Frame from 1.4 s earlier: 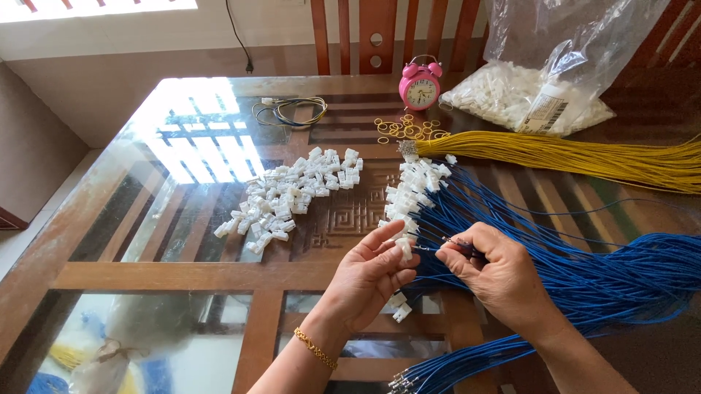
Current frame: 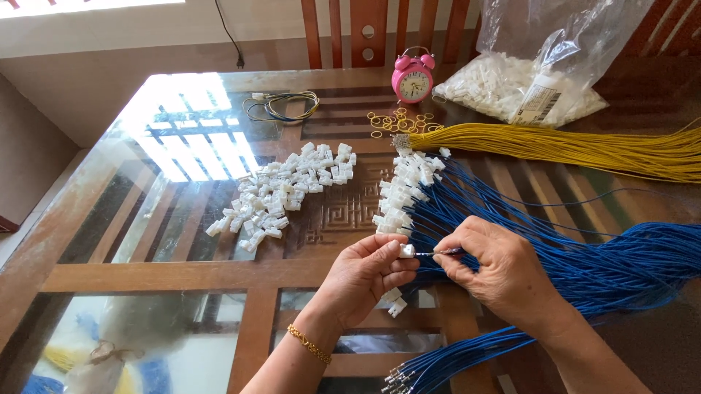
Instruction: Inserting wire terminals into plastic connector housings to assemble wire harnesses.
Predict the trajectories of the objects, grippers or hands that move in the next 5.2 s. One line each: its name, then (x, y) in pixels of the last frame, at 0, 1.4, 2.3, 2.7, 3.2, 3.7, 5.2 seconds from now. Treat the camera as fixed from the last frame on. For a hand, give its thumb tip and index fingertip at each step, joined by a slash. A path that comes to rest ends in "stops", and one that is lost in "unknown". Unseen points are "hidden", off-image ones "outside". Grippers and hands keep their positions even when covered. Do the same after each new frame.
white plastic connector housing: hidden hidden (343, 208) (408, 229) (413, 242) (407, 234) (413, 244)
few blue wires with terminals: (449, 252) (486, 222) (438, 230) (452, 232) (448, 243) (447, 227) (439, 245)
left hand: (397, 245)/(406, 240) (334, 218)/(335, 202) (343, 220)/(344, 206) (416, 240)/(416, 220) (419, 242)/(423, 246) (401, 235)/(412, 222) (414, 251)/(411, 220)
right hand: (437, 257)/(439, 254) (469, 230)/(457, 219) (447, 236)/(442, 234) (445, 237)/(440, 237) (438, 247)/(434, 243) (457, 233)/(453, 231) (448, 249)/(447, 247)

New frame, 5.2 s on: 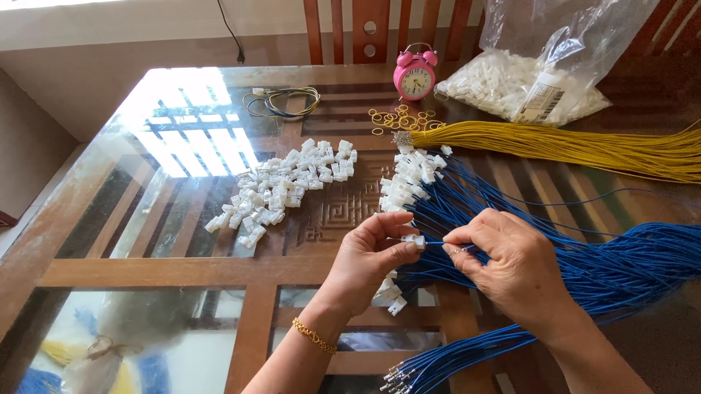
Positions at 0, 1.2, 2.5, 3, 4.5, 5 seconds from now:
left hand: (415, 248)/(412, 218) (418, 252)/(416, 220) (391, 228)/(390, 213) (264, 237)/(258, 224) (406, 231)/(412, 222) (398, 226)/(404, 216)
right hand: (449, 247)/(448, 245) (451, 248)/(452, 248) (488, 216)/(469, 206) (505, 207)/(508, 203) (459, 237)/(455, 235) (457, 240)/(452, 236)

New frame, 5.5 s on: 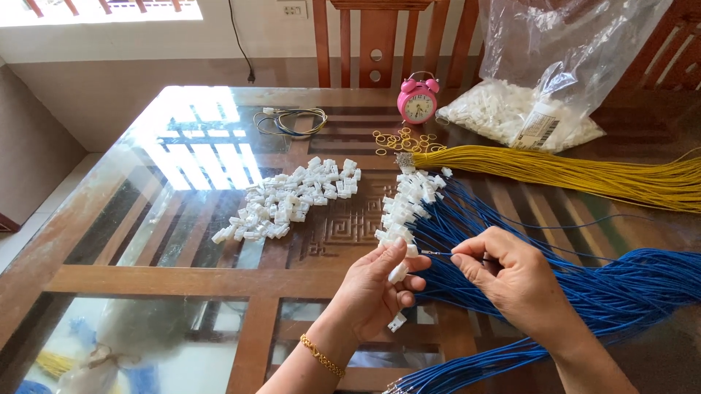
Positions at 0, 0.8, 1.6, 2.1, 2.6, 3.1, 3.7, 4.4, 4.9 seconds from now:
white plastic connector housing: (410, 251) (416, 256) (422, 261) (424, 263) (414, 238) hidden hidden hidden hidden
white plastic connector housing: (398, 273) (402, 277) (407, 281) (409, 284) (391, 262) (364, 240) hidden hidden hidden
few blue wires with terminals: (445, 254) (440, 261) (437, 263) (436, 267) (441, 242) hidden hidden hidden hidden
small bunch of blue wires: hidden hidden hidden hidden hidden (444, 364) (448, 379) (447, 291) (452, 267)
bundle of blue wires with bare terminals: (458, 370) (458, 370) (458, 370) (458, 370) (458, 370) (435, 376) (438, 392) (461, 370) (461, 370)
left hand: (404, 240)/(413, 250) (409, 244)/(417, 256) (416, 252)/(418, 262) (416, 253)/(419, 264) (390, 233)/(398, 241) (367, 223)/(369, 205) (372, 233)/(374, 207) (404, 260)/(410, 261) (416, 271)/(414, 272)
right hand: (456, 260)/(453, 260) (451, 268)/(451, 268) (447, 265)/(449, 270) (443, 268)/(446, 273) (454, 251)/(451, 235) (436, 377)/(430, 361) (444, 388)/(444, 381) (455, 302)/(453, 302) (447, 278)/(448, 280)

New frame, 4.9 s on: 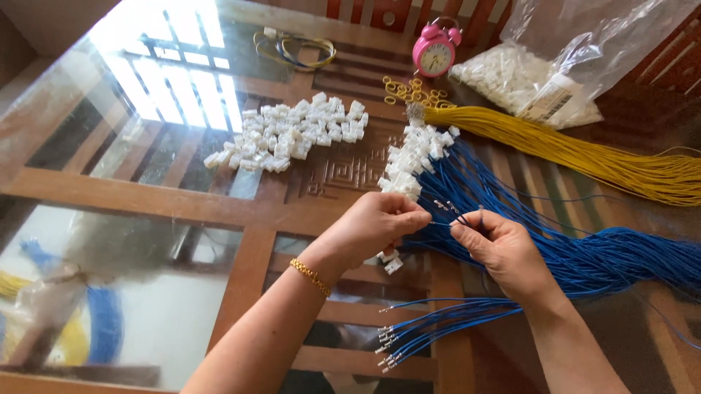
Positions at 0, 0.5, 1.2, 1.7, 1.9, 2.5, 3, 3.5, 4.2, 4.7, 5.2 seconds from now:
white plastic connector housing: hidden (396, 201) (410, 202) (415, 206) (398, 191) (411, 197) (414, 202) (411, 203) (411, 203) (415, 207) (416, 208)
small bunch of blue wires: (460, 219) (460, 200) (460, 208) (465, 206) (461, 206) (460, 210) (463, 213) (464, 217) stops
left hand: (428, 217)/(423, 219) (393, 212)/(400, 179) (400, 197)/(415, 184) (419, 211)/(427, 191) (396, 190)/(400, 175) (404, 192)/(406, 181) (408, 197)/(411, 186) (407, 198)/(408, 184) (406, 195)/(408, 184) (411, 200)/(414, 190) (412, 201)/(416, 191)
right hand: (454, 229)/(453, 232) (452, 209)/(451, 213) (446, 216)/(444, 218) (450, 213)/(450, 213) (451, 216)/(449, 219) (449, 217)/(449, 221) (447, 222)/(450, 223) (444, 224)/(451, 224) (449, 220)/(450, 234) (448, 224)/(450, 237) (447, 226)/(452, 235)

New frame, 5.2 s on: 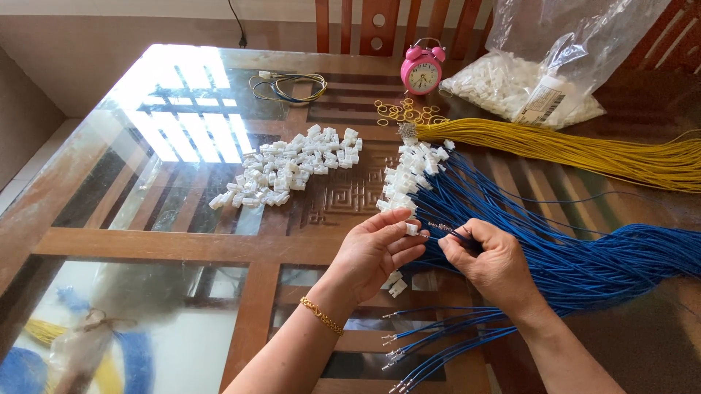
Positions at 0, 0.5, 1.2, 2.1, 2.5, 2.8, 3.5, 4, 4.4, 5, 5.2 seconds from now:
small bunch of blue wires: (457, 235) (453, 242) (452, 240) (452, 244) (453, 244) (454, 244) (454, 244) (454, 244) (455, 244) (471, 216) (447, 233)
left hand: (405, 223)/(410, 212) (420, 235)/(421, 221) (424, 238)/(424, 223) (429, 241)/(426, 226) (430, 243)/(427, 227) (430, 243)/(429, 228) (430, 242)/(428, 227) (431, 243)/(431, 228) (432, 243)/(434, 227) (409, 227)/(407, 206) (419, 217)/(419, 202)
right hand: (444, 244)/(450, 252) (435, 247)/(439, 252) (430, 248)/(435, 249) (429, 247)/(432, 252) (428, 248)/(433, 254) (429, 246)/(433, 252) (429, 246)/(433, 254) (430, 246)/(434, 255) (429, 245)/(430, 255) (460, 222)/(449, 221) (433, 237)/(427, 236)

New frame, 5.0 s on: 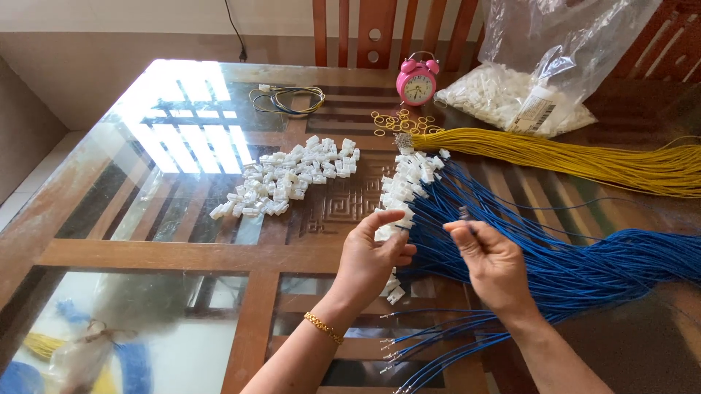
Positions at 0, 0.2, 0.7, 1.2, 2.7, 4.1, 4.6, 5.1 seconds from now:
white plastic connector housing: hidden hidden hidden hidden (398, 225) (404, 234) (407, 237) (411, 241)
small bunch of blue wires: (466, 222) (442, 239) (443, 242) (437, 242) (446, 242) (444, 248) (442, 250) (441, 256)
left hand: (406, 234)/(404, 213) (415, 224)/(414, 210) (409, 230)/(412, 230) (342, 227)/(360, 209) (394, 224)/(394, 214) (395, 226)/(402, 222) (398, 228)/(404, 225) (404, 234)/(407, 227)
right hand: (455, 228)/(444, 228) (429, 243)/(423, 242) (432, 243)/(425, 247) (436, 250)/(435, 252) (438, 247)/(434, 256) (432, 252)/(430, 258) (432, 253)/(433, 261) (429, 257)/(432, 264)

